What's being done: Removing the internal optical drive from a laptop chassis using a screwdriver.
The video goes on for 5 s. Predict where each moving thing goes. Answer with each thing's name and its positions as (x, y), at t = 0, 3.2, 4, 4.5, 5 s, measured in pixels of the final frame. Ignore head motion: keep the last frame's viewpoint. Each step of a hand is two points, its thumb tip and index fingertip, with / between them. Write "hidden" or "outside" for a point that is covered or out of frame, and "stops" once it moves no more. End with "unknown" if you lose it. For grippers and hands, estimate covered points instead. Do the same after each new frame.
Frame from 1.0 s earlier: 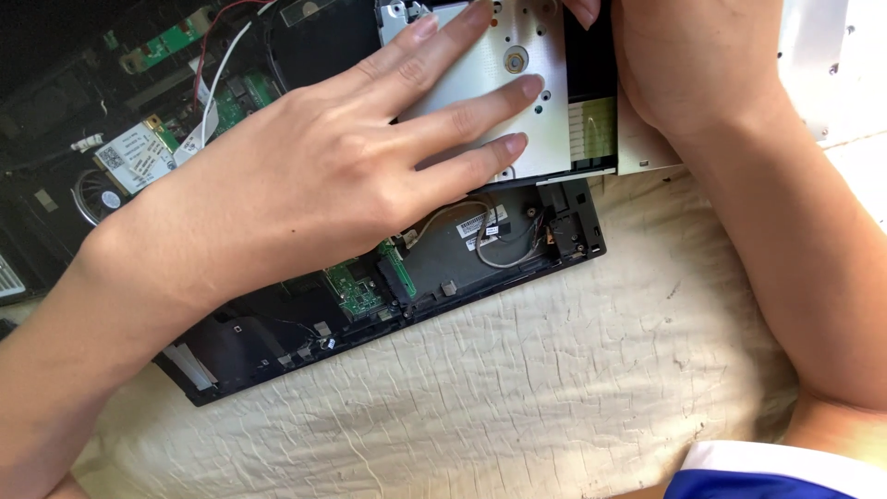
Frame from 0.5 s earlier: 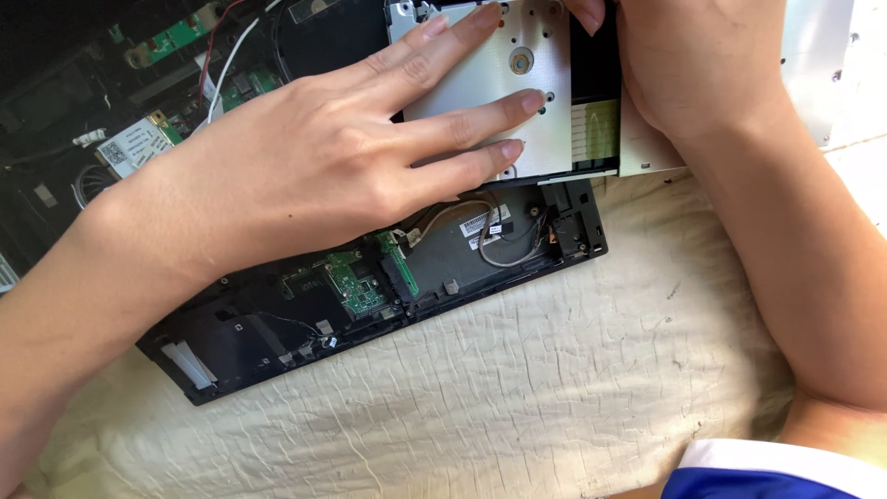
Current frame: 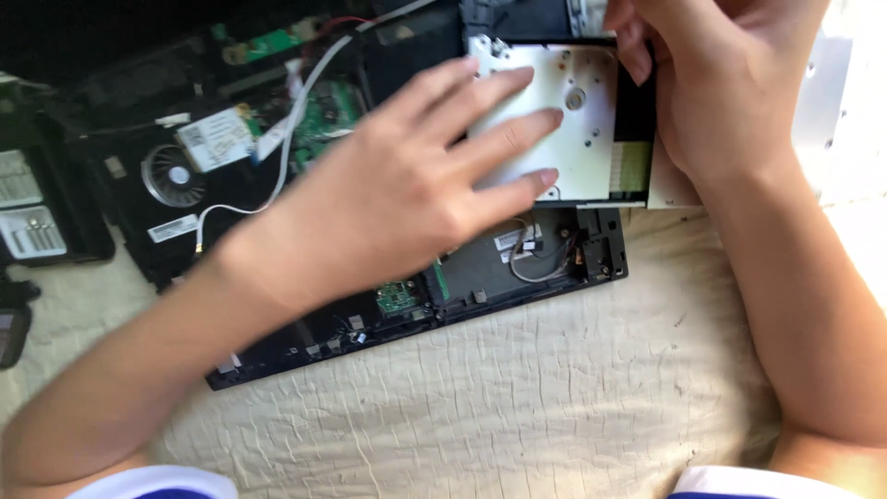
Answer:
silver optical drive: (552, 122) (530, 139) (527, 122) (532, 123) (524, 136)
left hand: (494, 191)/(544, 178) (484, 173)/(511, 188) (494, 176)/(519, 178) (498, 169)/(513, 174) (501, 182)/(491, 182)
right hand: outside/(630, 28) (573, 60)/(612, 105) (562, 178)/(569, 178) (546, 180)/(568, 187) (536, 187)/(566, 186)

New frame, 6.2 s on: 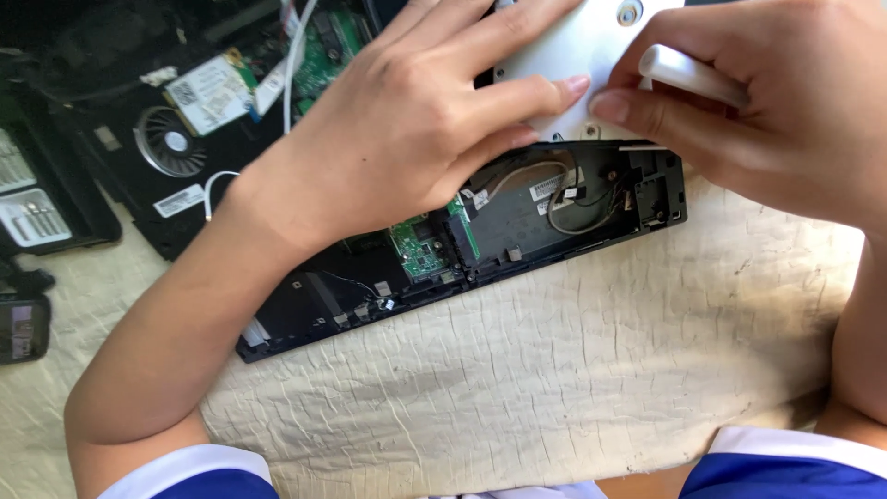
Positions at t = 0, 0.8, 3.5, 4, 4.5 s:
white precision screwdriver: (689, 76) hidden (764, 101) (741, 104) (738, 104)
silver optical drive: (589, 55) (589, 76) (565, 117) (571, 99) (554, 86)
left hand: (545, 116)/(565, 90) (564, 135)/(576, 74) unknown
right hand: (599, 93)/(629, 109) (675, 51)/(645, 130) (651, 152)/(605, 68) (672, 107)/(609, 68) (675, 126)/(601, 72)

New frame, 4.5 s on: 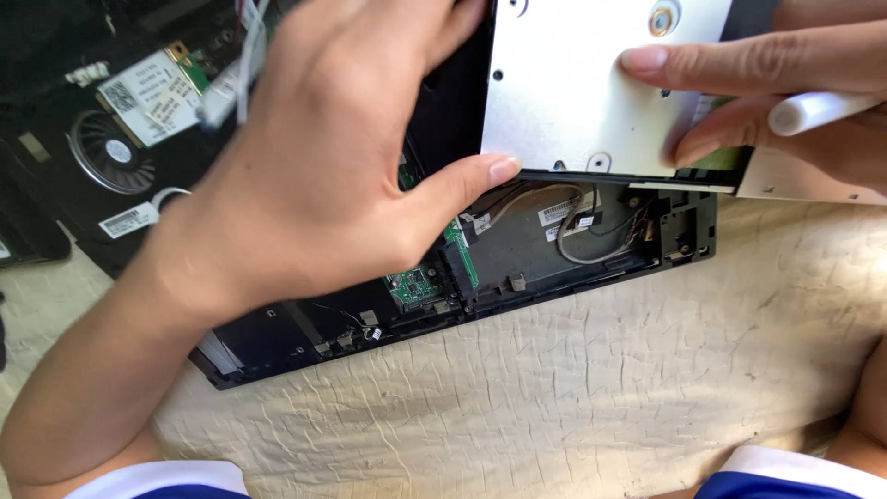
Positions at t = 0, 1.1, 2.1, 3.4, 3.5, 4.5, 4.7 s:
white precision screwdriver: (820, 109) (784, 132) outside (647, 219) (647, 216) (746, 53) (736, 55)
silver optical drive: (599, 80) (596, 77) (614, 80) (616, 51) (614, 50) (617, 70) (622, 70)
left hand: (527, 161)/outside (491, 131)/outside (468, 91)/(613, 68) (480, 125)/(624, 87) (480, 127)/(625, 85) (568, 146)/(616, 105) (571, 145)/(614, 103)
right hand: (733, 131)/(648, 61) (670, 141)/(629, 65) (704, 132)/(651, 80) (572, 261)/(622, 221) (572, 256)/(620, 218) (658, 85)/(685, 83) (644, 101)/(685, 90)

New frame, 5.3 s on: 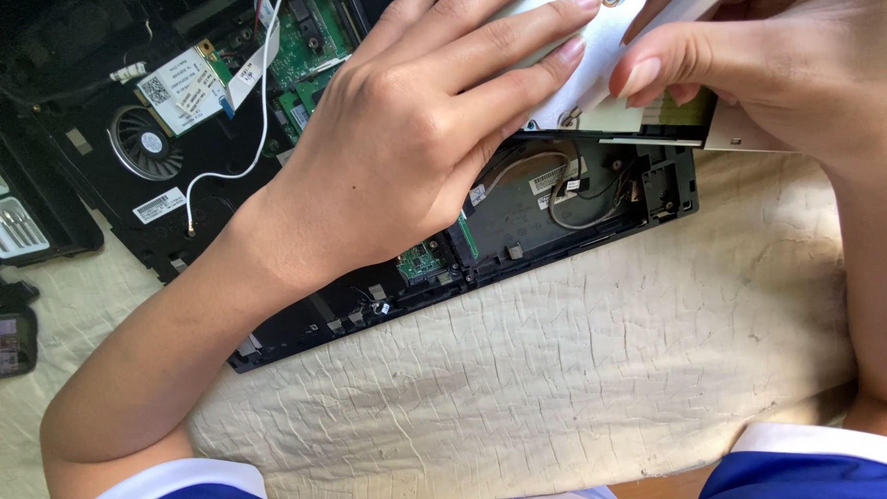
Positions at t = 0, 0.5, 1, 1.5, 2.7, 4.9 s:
white precision screwdriver: (649, 42) (655, 45) (625, 77) (619, 83) (624, 84) (649, 89)
silver optical drive: (575, 39) (572, 49) (567, 58) (569, 62) (564, 72) (571, 80)
left hand: (542, 100)/(577, 57) (532, 103)/(573, 60) (523, 101)/(569, 63) (519, 97)/(573, 57) (516, 103)/(564, 61) (516, 98)/(560, 69)
right hand: (612, 60)/(645, 67) (626, 67)/(625, 80) (621, 57)/(628, 77) (619, 57)/(620, 78) (632, 68)/(652, 78) (666, 57)/(671, 70)

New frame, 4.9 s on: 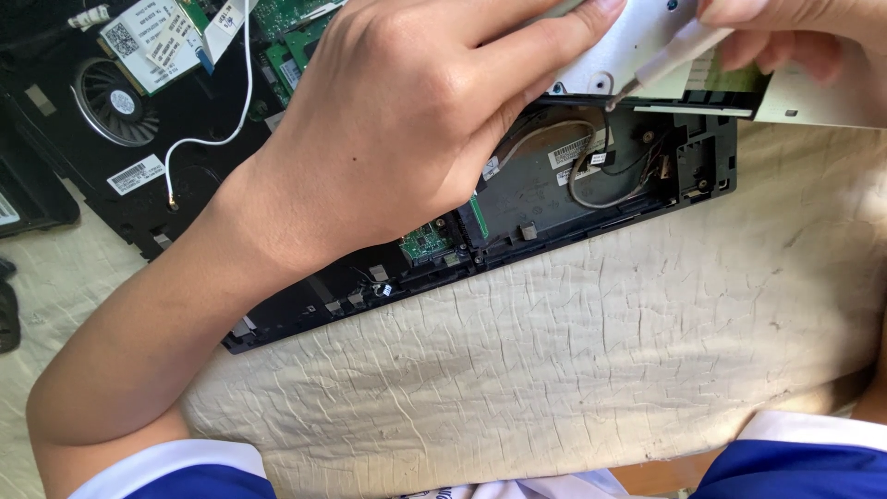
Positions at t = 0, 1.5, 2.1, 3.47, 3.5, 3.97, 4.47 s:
white precision screwdriver: (682, 50) (667, 7) (764, 8) (672, 28) (672, 28) (671, 27) (774, 25)
silver optical drive: (617, 28) (617, 2) outside outside outside outside outside
left hand: (549, 50)/(604, 13) (580, 69)/(547, 68) (578, 30)/(560, 57) outside outside outside (586, 13)/outside
right hand: (705, 12)/(708, 28) outside/(699, 17) (650, 46)/(712, 7) (611, 106)/outside (611, 105)/outside (619, 114)/outside (714, 32)/(744, 21)

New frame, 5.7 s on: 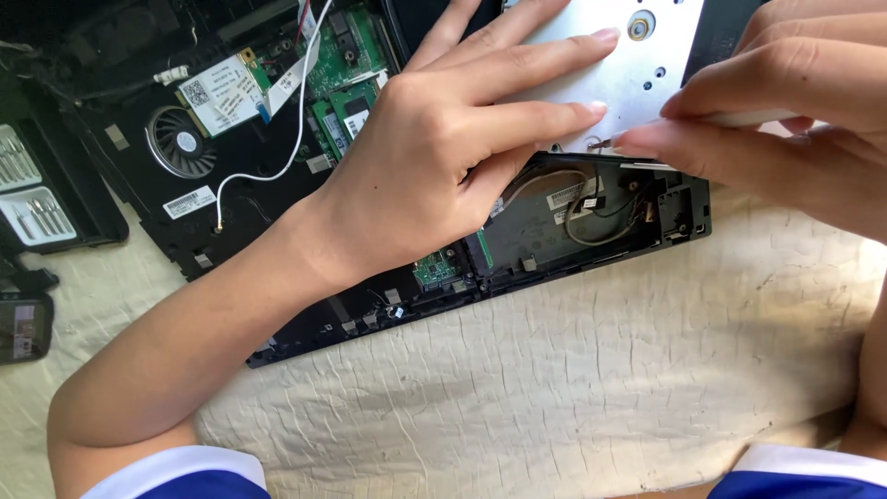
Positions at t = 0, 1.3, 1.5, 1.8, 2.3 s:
white precision screwdriver: (721, 121) (660, 153) (677, 163) (649, 164) hidden
left hand: (562, 120)/(598, 123) (580, 138)/(601, 119) (585, 141)/(597, 128) (581, 140)/(592, 130) (586, 147)/(580, 144)
right hand: (637, 162)/(674, 115) (620, 137)/(622, 110) (605, 130)/(639, 102) (656, 128)/(619, 114) (636, 92)/(618, 44)

